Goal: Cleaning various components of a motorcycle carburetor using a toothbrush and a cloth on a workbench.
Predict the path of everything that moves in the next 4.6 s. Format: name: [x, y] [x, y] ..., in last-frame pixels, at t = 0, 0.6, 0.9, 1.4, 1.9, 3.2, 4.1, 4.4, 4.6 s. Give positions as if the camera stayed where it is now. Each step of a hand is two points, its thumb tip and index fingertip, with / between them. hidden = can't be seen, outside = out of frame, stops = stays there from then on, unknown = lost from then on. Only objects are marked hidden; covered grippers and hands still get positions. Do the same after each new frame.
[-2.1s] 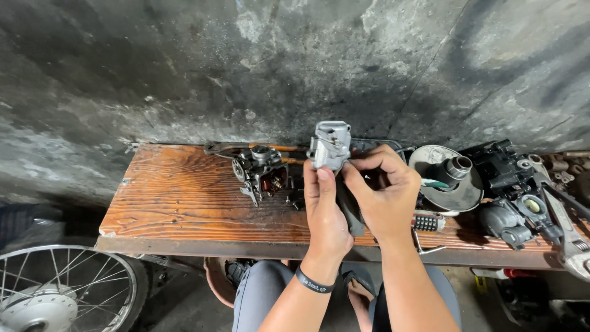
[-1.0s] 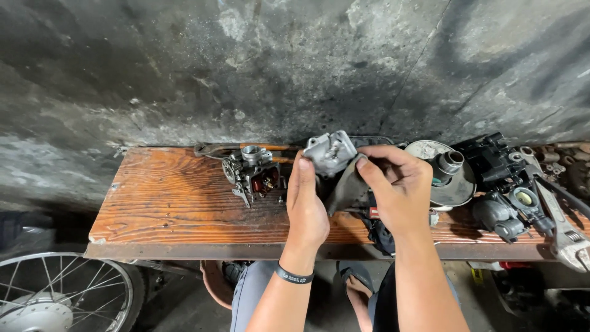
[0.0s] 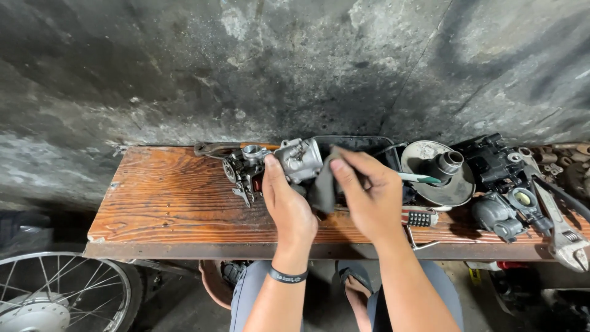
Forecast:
silver carburetor float bowl: [300, 160] [305, 185] [305, 182] [306, 178] [350, 170] [327, 165] [310, 179] [319, 188] [319, 184]
gray cleaning cloth: [324, 187] [322, 183] [332, 185] [319, 171] [372, 159] [367, 165] [335, 167] [339, 172] [347, 169]
left hand: [272, 159]/[297, 146] [288, 145]/[291, 175] [273, 147]/[299, 183] [277, 161]/[311, 188] [301, 162]/[319, 151] [338, 193]/[318, 134] [285, 164]/[316, 166] [297, 167]/[327, 175] [295, 166]/[325, 171]
right hand: [333, 166]/[331, 157] [304, 216]/[306, 173] [310, 201]/[338, 193] [320, 192]/[316, 168] [377, 152]/[368, 151] [384, 156]/[377, 139] [334, 176]/[327, 149] [338, 173]/[339, 156] [353, 163]/[339, 163]

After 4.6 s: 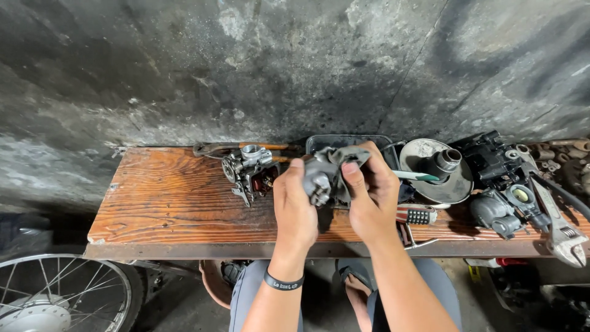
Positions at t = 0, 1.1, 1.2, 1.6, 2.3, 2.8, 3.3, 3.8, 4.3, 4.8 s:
silver carburetor float bowl: [317, 181] [300, 165] [297, 159] [311, 156] [397, 139] [379, 155] [363, 171] [356, 171] [355, 174] [362, 175]
gray cleaning cloth: [345, 166] [330, 164] [327, 164] [335, 190] [358, 181] [345, 179] [340, 182] [337, 181] [327, 183] [332, 188]
left hand: [292, 164]/[323, 168] [271, 148]/[287, 135] [269, 158]/[295, 129] [277, 163]/[304, 124] [371, 202]/[365, 147] [351, 183]/[341, 157] [346, 174]/[346, 170] [349, 172]/[345, 171] [343, 180]/[331, 157] [352, 175]/[351, 171]
right hand: [350, 160]/[337, 160] [320, 176]/[326, 145] [316, 178]/[323, 152] [341, 170]/[342, 156] [423, 164]/[381, 130] [409, 172]/[365, 140] [390, 161]/[349, 153] [380, 161]/[344, 155] [371, 160]/[343, 159] [389, 161]/[353, 161]

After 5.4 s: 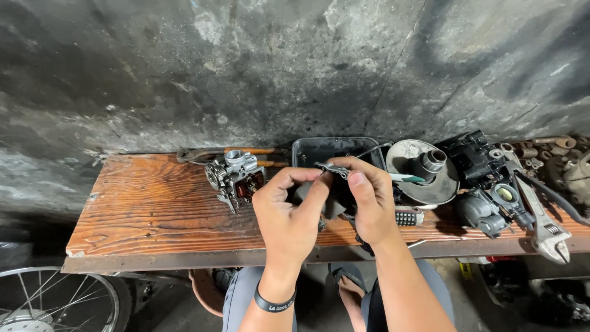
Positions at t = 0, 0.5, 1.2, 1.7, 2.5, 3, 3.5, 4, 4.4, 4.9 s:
silver carburetor float bowl: [337, 178] [342, 171] [364, 160] [378, 162] [343, 167] [345, 166] [355, 159] [368, 173] [359, 193] [320, 180]
gray cleaning cloth: [327, 201] [343, 202] [363, 199] [357, 186] [324, 197] [337, 184] [325, 176] [311, 175] [325, 201] [321, 234]
left hand: [323, 179]/[325, 179] [338, 173]/[350, 186] [352, 203]/[359, 191] [351, 185]/[356, 167] [325, 214]/[333, 192] [353, 195]/[337, 191] [334, 181]/[334, 176] [299, 167]/[302, 150] [353, 186]/[355, 179] [300, 169]/[316, 158]
right hand: [351, 171]/[325, 167] [368, 159]/[339, 181] [400, 154]/[361, 153] [415, 149]/[361, 145] [377, 156]/[334, 154] [381, 152]/[342, 149] [392, 151]/[349, 143] [407, 140]/[349, 151] [405, 146]/[329, 149] [341, 183]/[324, 155]

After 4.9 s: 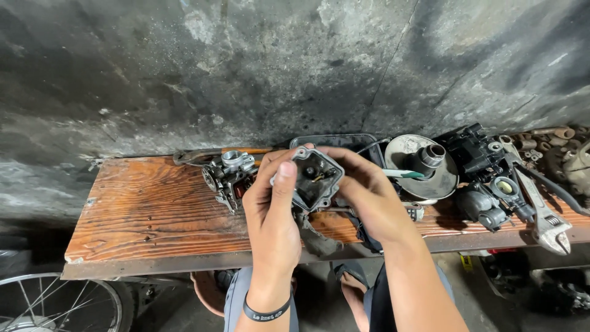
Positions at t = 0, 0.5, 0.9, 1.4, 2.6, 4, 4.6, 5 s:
silver carburetor float bowl: [313, 178] [298, 180] [317, 188] [328, 189] [306, 192] [293, 176] [309, 179] [310, 176]
gray cleaning cloth: [315, 232] [389, 166] [362, 179] [346, 200] [327, 198] [360, 173] [334, 195] [343, 188]
left hand: [292, 168]/[308, 156] [274, 168]/[292, 153] [288, 173]/[322, 141] [333, 183]/[348, 156] [292, 165]/[321, 155] [283, 179]/[297, 138] [316, 188]/[328, 155] [305, 190]/[324, 144]
right hand: [335, 181]/[317, 153] [410, 151]/[391, 139] [361, 179]/[366, 157] [346, 202]/[346, 177] [325, 211]/[310, 179] [370, 175]/[361, 154] [322, 199]/[324, 180] [329, 184]/[326, 171]

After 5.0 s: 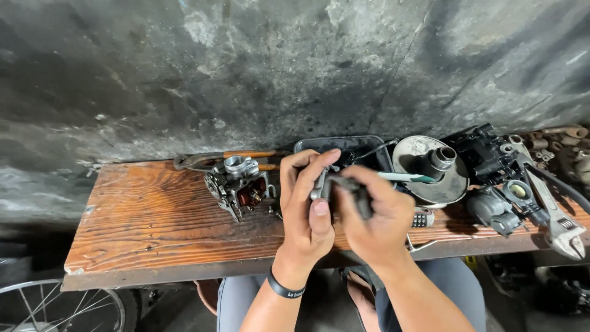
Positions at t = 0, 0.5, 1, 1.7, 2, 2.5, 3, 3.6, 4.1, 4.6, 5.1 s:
silver carburetor float bowl: [323, 184] [308, 191] [324, 197] [318, 191] [306, 191] [287, 190] [276, 194] [291, 204] [299, 205] [298, 199] [284, 195]
gray cleaning cloth: [355, 195] [375, 202] [350, 218] [358, 229] [348, 208] [318, 216] [297, 210] [345, 221] [347, 255] [340, 221] [359, 249]
left hand: [319, 200]/[337, 150] [282, 197]/[306, 150] [314, 211]/[347, 175] [313, 205]/[338, 168] [300, 204]/[322, 162] [284, 203]/[306, 162] [264, 205]/[296, 172] [280, 208]/[310, 176] [291, 213]/[322, 181] [281, 201]/[323, 171] [252, 192]/[304, 159]
right hand: [340, 190]/[337, 177] [374, 196]/[383, 180] [331, 224]/[348, 213] [356, 212]/[377, 207] [324, 205]/[337, 190] [313, 218]/[310, 198] [296, 230]/[285, 213] [345, 226]/[336, 211] [327, 232]/[313, 226] [325, 213]/[313, 205] [344, 225]/[342, 231]

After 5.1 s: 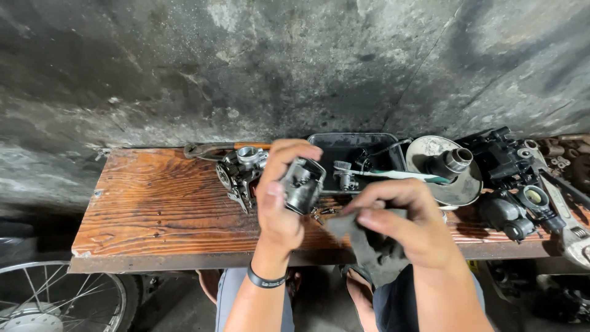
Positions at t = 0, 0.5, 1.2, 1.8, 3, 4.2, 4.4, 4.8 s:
silver carburetor float bowl: [301, 185] [311, 190] [343, 212] [345, 208] [331, 214] [264, 189] [269, 180] [302, 171]
gray cleaning cloth: [373, 243] [343, 227] [369, 247] [420, 231] [348, 261] [327, 205] [313, 204] [331, 163]
left hand: [271, 180]/[322, 150] [292, 189]/[327, 163] [330, 212]/[357, 182] [306, 190]/[350, 164] [324, 229]/[349, 182] [221, 207]/[245, 184] [234, 190]/[250, 192] [275, 175]/[284, 142]
right hand: [359, 219]/[355, 225] [324, 227]/[309, 217] [355, 247]/[341, 233] [431, 199]/[414, 197] [335, 237]/[326, 218] [336, 193]/[336, 140] [314, 207]/[324, 145] [323, 184]/[319, 170]

